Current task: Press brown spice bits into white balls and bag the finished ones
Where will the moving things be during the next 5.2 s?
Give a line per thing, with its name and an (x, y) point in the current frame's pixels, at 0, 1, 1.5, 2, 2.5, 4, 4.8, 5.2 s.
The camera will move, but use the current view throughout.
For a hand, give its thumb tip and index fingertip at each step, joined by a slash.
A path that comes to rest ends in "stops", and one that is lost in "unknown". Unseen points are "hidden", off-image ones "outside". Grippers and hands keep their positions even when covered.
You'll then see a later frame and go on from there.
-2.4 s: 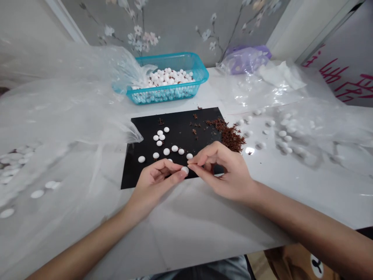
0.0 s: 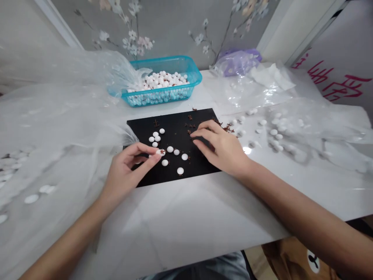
white ball: (152, 139) (150, 140) (150, 140) (159, 150) (179, 169) (176, 167) (172, 165) (142, 146)
brown spice bit: hidden hidden (191, 143) (190, 145) (184, 160) (180, 164) (176, 163) hidden
left hand: (161, 157)/(158, 156) (151, 147)/(156, 135) (149, 146)/(152, 141) (160, 151)/(160, 147) (178, 171)/(176, 168) (176, 169)/(175, 165) (170, 165)/(170, 162) (142, 147)/(143, 147)
right hand: (198, 142)/(192, 139) (195, 141)/(193, 143) (196, 143)/(193, 144) (195, 145)/(193, 145) (191, 160)/(187, 163) (184, 171)/(184, 171) (203, 146)/(200, 154) (223, 143)/(214, 146)

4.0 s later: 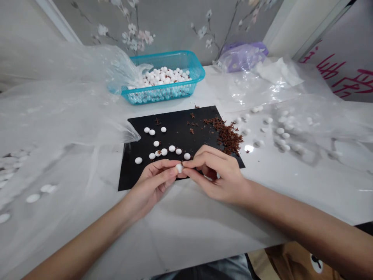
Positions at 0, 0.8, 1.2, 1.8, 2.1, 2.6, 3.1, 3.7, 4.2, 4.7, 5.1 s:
white ball: (179, 168) (175, 166) (143, 145) stops
white ball: (152, 132) (152, 132) (152, 132) (152, 132) (152, 134) (182, 167) (180, 165) (179, 166) (171, 157) (145, 146) (143, 147)
left hand: (178, 169)/(177, 165) (172, 166)/(172, 162) (142, 146)/(144, 146) (153, 146)/(156, 135) (153, 146)/(157, 139) (181, 168)/(179, 163) (180, 167)/(177, 167) (179, 168)/(177, 168) (170, 158)/(166, 158) (149, 148)/(148, 146) (151, 144)/(153, 135)
right hand: (187, 172)/(187, 172) (207, 146)/(204, 154) (227, 142)/(217, 145) (214, 134)/(212, 138) (212, 131)/(208, 134) (197, 154)/(194, 156) (190, 163)/(187, 163) (185, 171)/(186, 171) (214, 143)/(208, 146) (229, 148)/(220, 154) (219, 142)/(215, 145)

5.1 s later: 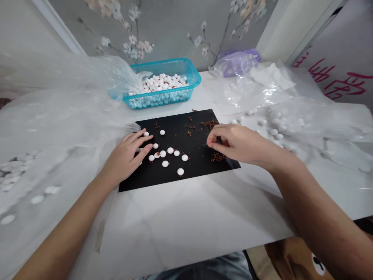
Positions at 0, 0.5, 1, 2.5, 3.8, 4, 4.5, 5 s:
white ball: (146, 134) (170, 159) (178, 164) (159, 152) hidden hidden (150, 148) (150, 148)
white ball: (162, 132) (162, 132) (162, 132) (162, 132) (160, 133) (172, 151) (180, 157) (179, 158)
brown spice bit: hidden hidden hidden hidden (191, 141) (188, 145) (186, 155) (184, 156)
left hand: (150, 146)/(152, 138) (170, 162)/(171, 158) (181, 167)/(180, 164) (159, 153)/(159, 152) (160, 141)/(166, 137) (172, 156)/(175, 150) (179, 162)/(180, 158) (180, 162)/(179, 159)
right hand: (215, 143)/(211, 147) (196, 148)/(195, 148) (187, 158)/(185, 161) (205, 144)/(204, 139) (196, 144)/(195, 145) (190, 145)/(192, 147) (188, 155)/(189, 150) (186, 156)/(188, 153)

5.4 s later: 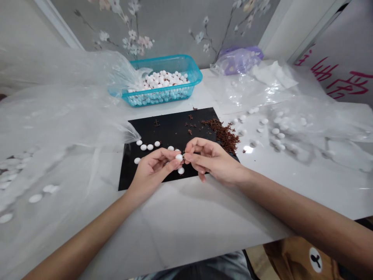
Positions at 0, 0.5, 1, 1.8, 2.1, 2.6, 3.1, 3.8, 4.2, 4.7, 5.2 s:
white ball: (179, 158) (179, 156) (179, 157) (179, 158) (179, 158) (165, 151) (145, 147) hidden hidden hidden hidden
left hand: (180, 161)/(180, 157) (179, 160)/(179, 157) (178, 161)/(180, 157) (178, 162)/(176, 161) (180, 164)/(177, 162) (165, 150)/(165, 155) (145, 149)/(145, 148) (154, 147)/(156, 133) (169, 154)/(170, 134) (178, 169)/(169, 140) (187, 168)/(178, 164)
right hand: (184, 157)/(188, 155) (185, 156)/(186, 154) (185, 156)/(186, 158) (184, 161)/(185, 152) (185, 163)/(181, 162) (211, 123)/(186, 139) (210, 127)/(184, 136) (209, 125)/(189, 133) (212, 123)/(195, 132) stops

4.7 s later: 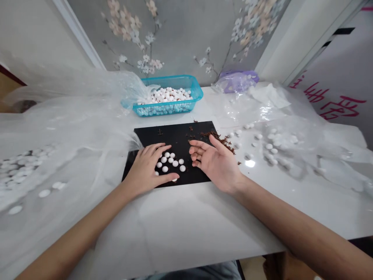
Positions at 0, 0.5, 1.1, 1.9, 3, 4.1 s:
left hand: (177, 176)/(170, 148) (185, 175)/(177, 171) (167, 157)/(162, 164) (158, 139)/(152, 141) (163, 77)/(161, 66) (159, 179)/(152, 181)
right hand: (209, 136)/(193, 145) (208, 134)/(194, 143) (207, 135)/(196, 145) (202, 136)/(191, 147) (201, 135)/(192, 140) (203, 139)/(193, 144)

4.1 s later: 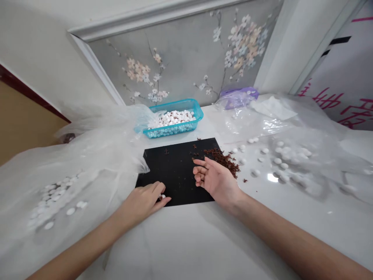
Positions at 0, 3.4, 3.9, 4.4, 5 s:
handful of white balls: hidden hidden hidden (68, 173) (165, 168)
right hand: (205, 157)/(196, 163) (208, 165)/(202, 169) (209, 165)/(202, 169) (209, 164)/(203, 168) (205, 159)/(198, 168)

